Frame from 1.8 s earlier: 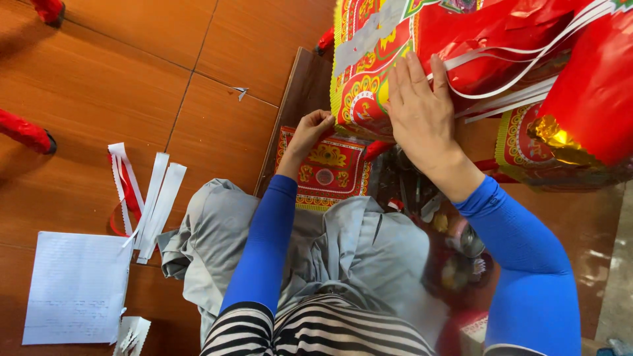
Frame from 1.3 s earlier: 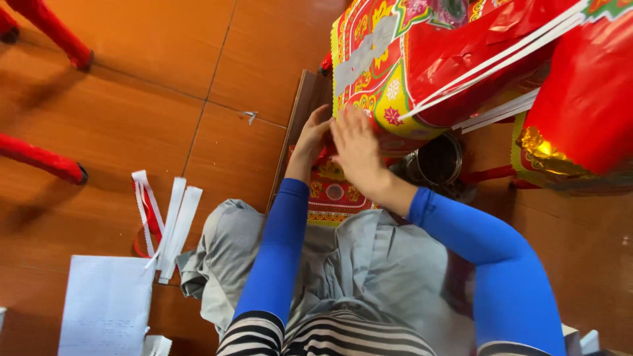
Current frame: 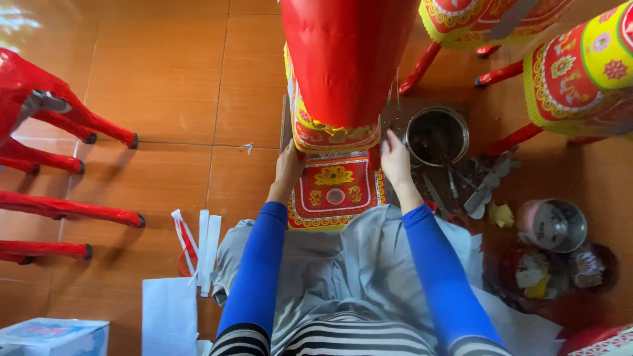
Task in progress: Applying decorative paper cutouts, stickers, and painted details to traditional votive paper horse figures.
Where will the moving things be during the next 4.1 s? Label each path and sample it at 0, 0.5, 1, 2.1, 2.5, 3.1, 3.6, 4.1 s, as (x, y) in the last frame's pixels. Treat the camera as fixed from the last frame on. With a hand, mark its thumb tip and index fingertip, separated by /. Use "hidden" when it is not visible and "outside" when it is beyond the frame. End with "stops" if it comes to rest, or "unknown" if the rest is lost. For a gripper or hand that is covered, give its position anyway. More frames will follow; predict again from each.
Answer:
red decorated paper horse: (336, 94) (333, 98) (339, 83) (333, 80) (333, 80) (331, 90) (341, 89) (340, 95)
glue brush: (451, 178) (451, 178) hidden (443, 162) (451, 155) (447, 149) (426, 177) (455, 141)
left hand: (305, 152)/(298, 144) (304, 151)/(298, 146) (307, 150)/(301, 144) (309, 224)/(308, 211) (298, 105)/(270, 69) (320, 64)/(306, 20) (274, 123)/(270, 104) (323, 99)/(340, 62)
right hand: (382, 141)/(390, 128) (378, 135)/(376, 121) (372, 145)/(377, 133) (436, 169)/(438, 163) (447, 162)/(448, 157) (445, 155)/(446, 153) (429, 184)/(429, 175) (452, 165)/(455, 152)

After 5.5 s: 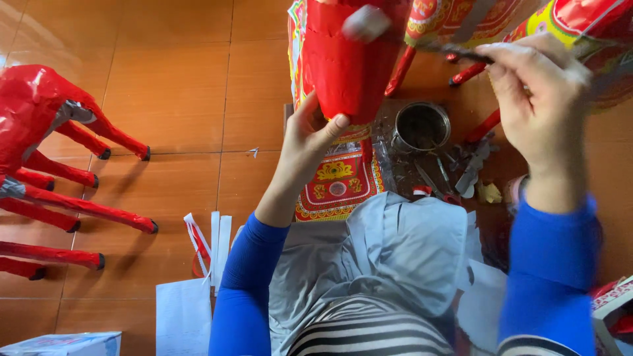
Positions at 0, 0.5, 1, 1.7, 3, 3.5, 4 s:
red decorated paper horse: (341, 74) (340, 85) (341, 84) (342, 79) (335, 88) (322, 106) (328, 97)
glue brush: (430, 45) (374, 52) (414, 52) (451, 75) (428, 72) (426, 161) (430, 167)
left hand: (346, 117)/(342, 87) (356, 117)/(350, 86) (355, 117)/(346, 80) (344, 119)/(314, 71) (338, 118)/(313, 71) (259, 82)/(262, 60) (270, 124)/(283, 113)
right hand: (501, 75)/(490, 64) (441, 97)/(424, 57) (510, 94)/(498, 84) (479, 100)/(481, 97) (468, 100)/(460, 91) (438, 164)/(438, 154) (505, 272)/(503, 273)

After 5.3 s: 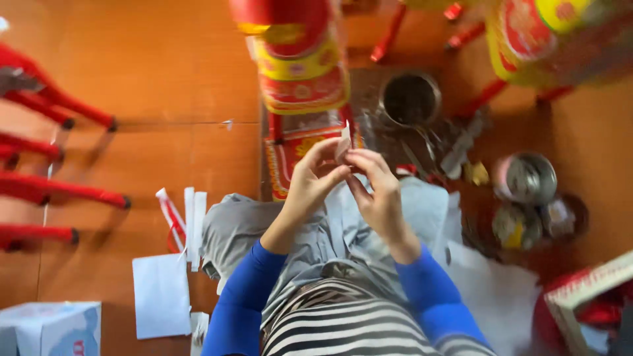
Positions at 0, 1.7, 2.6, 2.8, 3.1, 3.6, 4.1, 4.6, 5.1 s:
red decorated paper horse: (300, 54) (310, 39) (313, 47) (300, 38) stops
white fringed paper cutout: (343, 144) outside outside outside stops
left hand: (348, 171)/(344, 142) outside outside (264, 21)/outside (251, 69)/(250, 31) (287, 190)/(290, 184) (311, 193)/(313, 190) (304, 198)/(305, 194) (313, 202)/(315, 194)

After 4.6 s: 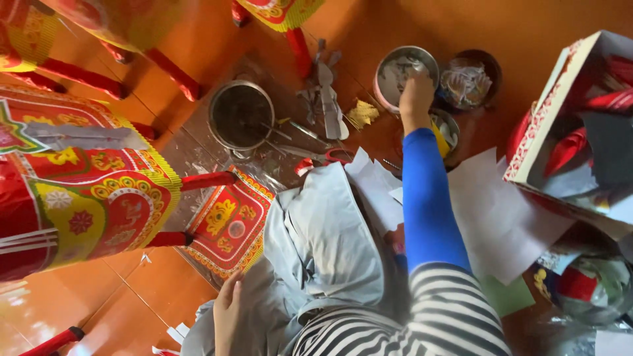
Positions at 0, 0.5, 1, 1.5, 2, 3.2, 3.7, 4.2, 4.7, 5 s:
paper eye sticker: hidden hidden (236, 263) outside outside outside outside outside outside outside
paper eye sticker: hidden hidden (243, 255) (231, 266) (177, 270) outside outside outside outside outside
left hand: (238, 282)/(240, 272) (249, 275)/(249, 263) (235, 266)/(232, 261) outside outside outside outside outside outside outside
right hand: (412, 79)/(411, 77) (390, 82)/(393, 79) (239, 259)/(237, 256) (227, 268)/(220, 264) (174, 271)/(163, 269) outside outside outside outside outside

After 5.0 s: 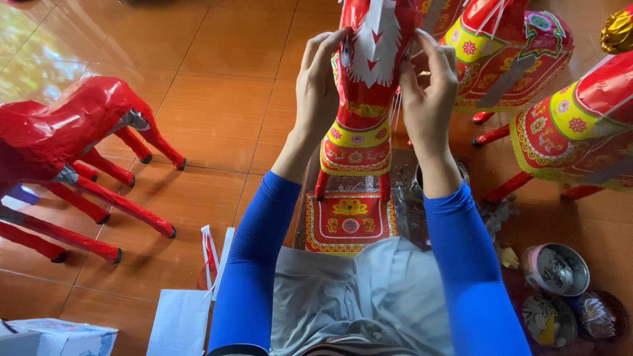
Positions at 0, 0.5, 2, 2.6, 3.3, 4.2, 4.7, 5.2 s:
red decorated paper horse: (362, 109) (362, 109) (362, 109) (356, 117) (379, 135) (364, 139) (357, 140) (360, 146)
paper eye sticker: (346, 51) (356, 144) stops
clear green pen: hidden hidden (444, 229) (523, 213) (546, 79) (426, 82) (358, 66) hidden
left hand: (343, 61)/(346, 28) (343, 98)/(347, 73) (305, 217)/(309, 203) (352, 102)/(344, 80) (377, 195)/(343, 140) (381, 202)/(349, 145) (383, 203)/(350, 144) (374, 186)/(342, 134)
right hand: (405, 60)/(416, 32) (416, 101)/(410, 76) (449, 239)/(451, 236) (510, 210)/(510, 208) (491, 86)/(501, 83) (391, 98)/(406, 89) (353, 91)/(372, 81) (421, 92)/(430, 84)

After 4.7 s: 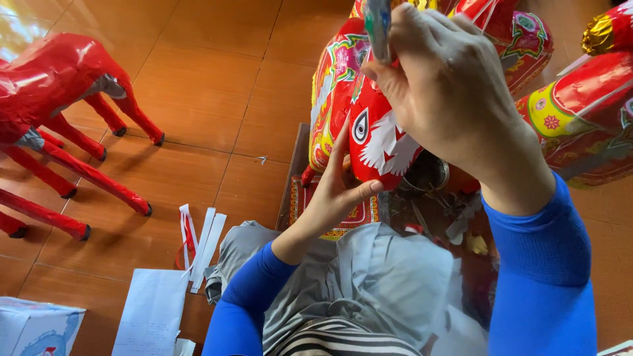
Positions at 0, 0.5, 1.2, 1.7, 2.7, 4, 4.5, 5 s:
red decorated paper horse: (356, 119) (359, 126) (356, 126) (384, 112) (427, 155) (417, 201) (406, 160) (365, 146)
left hand: (380, 187)/(350, 121) (372, 168)/(342, 110) (357, 106)/(350, 83) (323, 184)/(321, 169) (330, 222)/(330, 207) (330, 179)/(332, 170) (342, 241)/(332, 212) (328, 192)/(330, 184)
right hand: (368, 57)/(392, 46) (434, 71)/(445, 64) (437, 245)/(437, 243) (373, 182)/(380, 170) (397, 234)/(396, 228) (398, 238)/(395, 225) (393, 224)/(393, 213) (384, 204)/(389, 201)

